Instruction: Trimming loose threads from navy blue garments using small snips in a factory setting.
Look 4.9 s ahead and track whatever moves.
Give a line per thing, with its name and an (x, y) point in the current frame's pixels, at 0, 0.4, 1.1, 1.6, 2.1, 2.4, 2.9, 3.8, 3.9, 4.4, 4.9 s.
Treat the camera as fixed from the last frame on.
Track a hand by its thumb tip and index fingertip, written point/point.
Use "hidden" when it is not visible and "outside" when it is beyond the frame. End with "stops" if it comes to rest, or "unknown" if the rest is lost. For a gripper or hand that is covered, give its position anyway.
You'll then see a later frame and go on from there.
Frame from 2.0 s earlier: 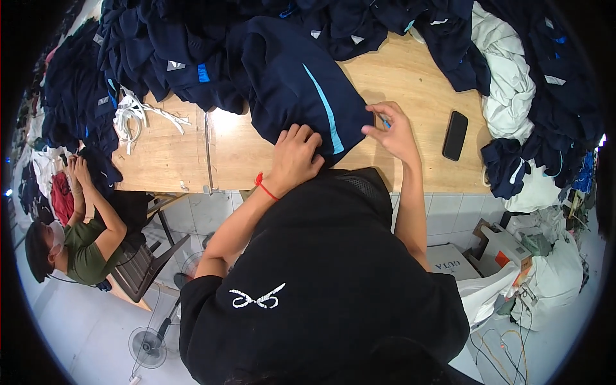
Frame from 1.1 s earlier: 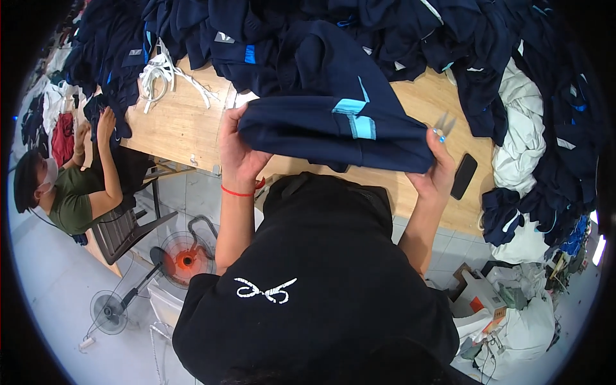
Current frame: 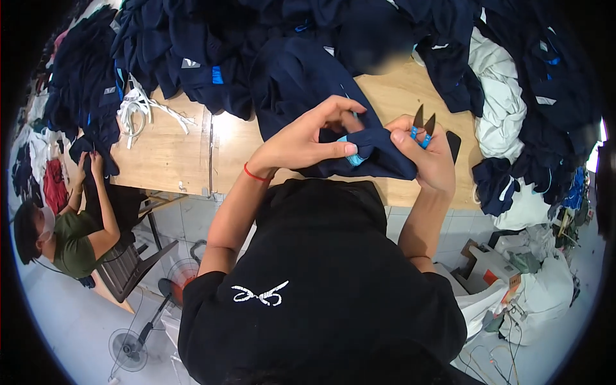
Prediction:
navy shorts with light blue stripes: (318, 101) (310, 93) (308, 81) (310, 80) (309, 81) (295, 104) (323, 108) (349, 127) (350, 123) (337, 115) (340, 122)
blue-handled thread snips: (422, 129) (409, 106) (372, 141) (372, 141) (367, 133) (425, 123) (397, 122) (426, 136) (426, 151) (375, 162) (429, 150)
left hand: (358, 128)/(357, 120) (348, 133)/(344, 129) (339, 125)/(331, 98) (343, 132)/(334, 104) (342, 128)/(333, 100) (220, 91)/(214, 81) (299, 124)/(312, 106) (372, 94)/(363, 104) (355, 99)/(345, 110) (313, 124)/(303, 109) (297, 103)/(308, 104)
right hand: (392, 134)/(385, 132) (391, 93)/(382, 84) (352, 142)/(369, 135) (357, 140)/(370, 140) (363, 138)/(369, 139) (417, 117)/(416, 117) (375, 126)/(374, 122) (412, 131)/(413, 130) (411, 147)/(412, 145) (351, 161)/(377, 148) (420, 150)/(417, 150)

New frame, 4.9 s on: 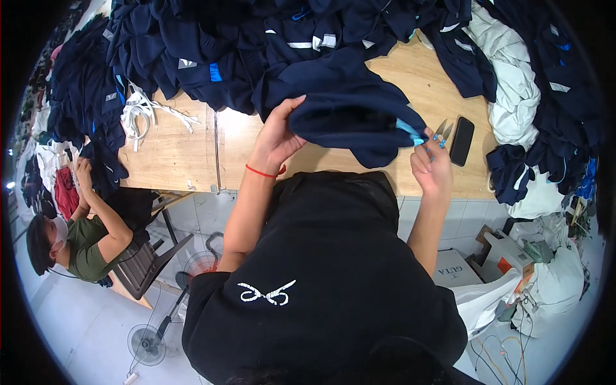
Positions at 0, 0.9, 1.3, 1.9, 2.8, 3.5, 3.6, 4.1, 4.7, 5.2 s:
navy shorts with light blue stripes: (345, 111) (342, 115) (339, 106) (322, 112) (324, 111) (324, 110) (324, 114) (325, 115) (320, 116) (323, 127)
blue-handled thread snips: (441, 137) (437, 136) (428, 133) (429, 140) (458, 106) (403, 104) (409, 103) (414, 124) (427, 97) (477, 117)
left hand: (298, 95)/(309, 94) (281, 101)/(297, 100) (248, 99)/(264, 84) (241, 120)/(243, 92) (259, 83)/(256, 82) (322, 124)/(305, 111) (315, 121)/(299, 111) (304, 115)/(298, 106) (220, 109)/(237, 99) (187, 106)/(196, 100)
right hand: (431, 137)/(428, 137) (438, 127)/(430, 131) (415, 131)/(402, 100) (409, 136)/(398, 113) (434, 92)/(433, 88) (384, 107)/(387, 100) (389, 103)/(389, 104) (392, 122)/(397, 115) (420, 100)/(412, 94) (468, 119)/(464, 105)

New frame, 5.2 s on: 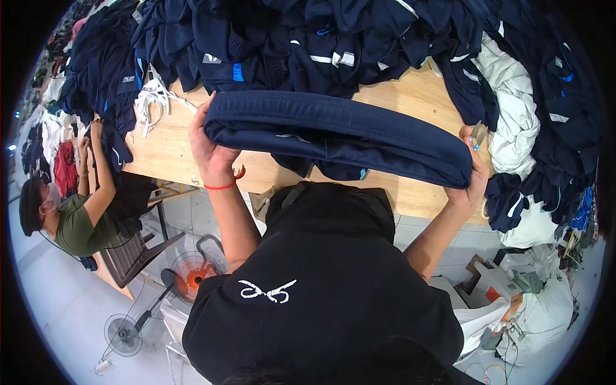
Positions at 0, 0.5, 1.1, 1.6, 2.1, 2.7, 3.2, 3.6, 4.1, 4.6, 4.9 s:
navy shorts with light blue stripes: (335, 137) (336, 136) (317, 123) (328, 145) (319, 147) (322, 159) (320, 151) (303, 117) (288, 108) (280, 109) (283, 106)
blue-handled thread snips: (475, 140) (479, 145) (434, 129) (416, 129) stops
left hand: (208, 99)/(219, 94) (216, 99)/(228, 92) (256, 87)/(283, 83) (331, 113)/(323, 111) (325, 119)/(316, 119) (328, 120)/(319, 125) (325, 102)/(335, 119) (258, 89)/(302, 79) (309, 106)/(304, 84) (300, 93)/(298, 79) (296, 94)/(301, 78)
right hand: (468, 142)/(465, 129) (473, 146)/(472, 135) (426, 124)/(419, 125) (364, 121)/(358, 116) (338, 133)/(336, 121) (347, 143)/(337, 128) (329, 139)/(334, 108) (344, 113)/(349, 99) (358, 117)/(360, 112) (341, 137)/(324, 132) (333, 136)/(319, 128)

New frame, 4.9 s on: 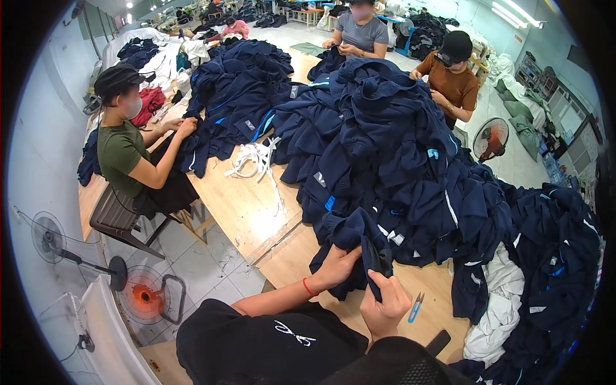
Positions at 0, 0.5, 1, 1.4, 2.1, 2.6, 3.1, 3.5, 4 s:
navy shorts with light blue stripes: (354, 248) (355, 253) (368, 246) (368, 254) (336, 261) (336, 249) (346, 257) (339, 269) (344, 278)
left hand: (362, 246)/(370, 238) (362, 248)/(372, 239) (363, 247)/(371, 241) (353, 258)/(364, 262) (309, 242)/(317, 238) (308, 248)/(301, 232) (338, 248)/(342, 244) (322, 250)/(323, 229) (299, 285)/(299, 282)
right hand: (375, 282)/(374, 272) (370, 286)/(370, 277) (356, 287)/(362, 268) (343, 299)/(353, 278) (343, 310)/(348, 289) (338, 272)/(352, 258) (350, 262)/(352, 254) (340, 305)/(341, 297) (397, 265)/(398, 258)

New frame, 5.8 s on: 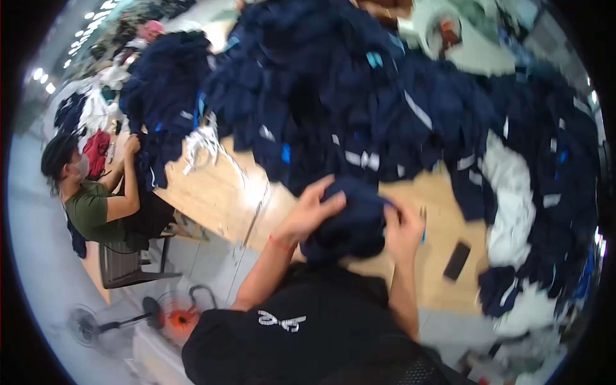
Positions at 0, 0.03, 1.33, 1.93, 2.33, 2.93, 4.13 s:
navy shorts with light blue stripes: (346, 221) (349, 219) (354, 222) (380, 222) (392, 227) hidden hidden
left hand: (347, 200)/(352, 188) (346, 195)/(353, 186) (323, 211)/(346, 190) (291, 205)/(313, 183) (319, 168)/(325, 127) (395, 201)/(412, 179) (343, 208)/(351, 194)
right hand: (384, 210)/(384, 198) (388, 203)/(388, 192) (378, 260)/(376, 258) (431, 228)/(440, 210) (405, 249)/(450, 179) unknown

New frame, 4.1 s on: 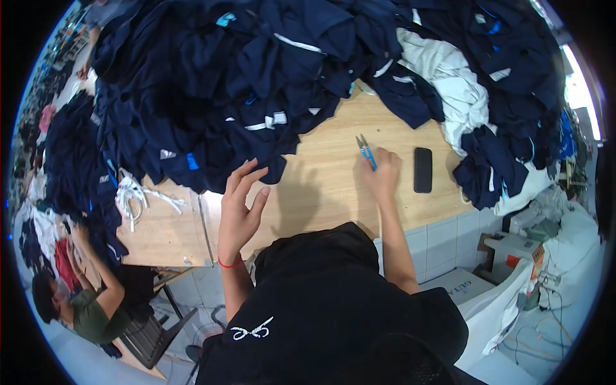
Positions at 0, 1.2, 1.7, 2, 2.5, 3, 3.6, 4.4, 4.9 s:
blue-handled thread snips: (367, 153) hidden (424, 144) (375, 188) (296, 191) (314, 244) (342, 183) (401, 175) (413, 182)
navy shorts with white stripes: (406, 92) (339, 171) (323, 167) (308, 177) (311, 179) (300, 173) (285, 193) (304, 184) (322, 195)
left hand: (266, 189)/(266, 172) (300, 224)/(301, 191) (244, 200)/(243, 183) (246, 209)/(232, 191) (238, 201)/(225, 189) (228, 166)/(252, 143) (214, 191)/(232, 171) (276, 207)/(269, 177) (301, 213)/(285, 178)
right hand: (374, 157)/(382, 150) (319, 201)/(315, 190) (416, 133)/(418, 133) (361, 182)/(361, 180) (292, 192)/(293, 186) (316, 233)/(310, 229) (332, 187)/(325, 172) (381, 158)/(381, 144) (396, 183)/(398, 168)

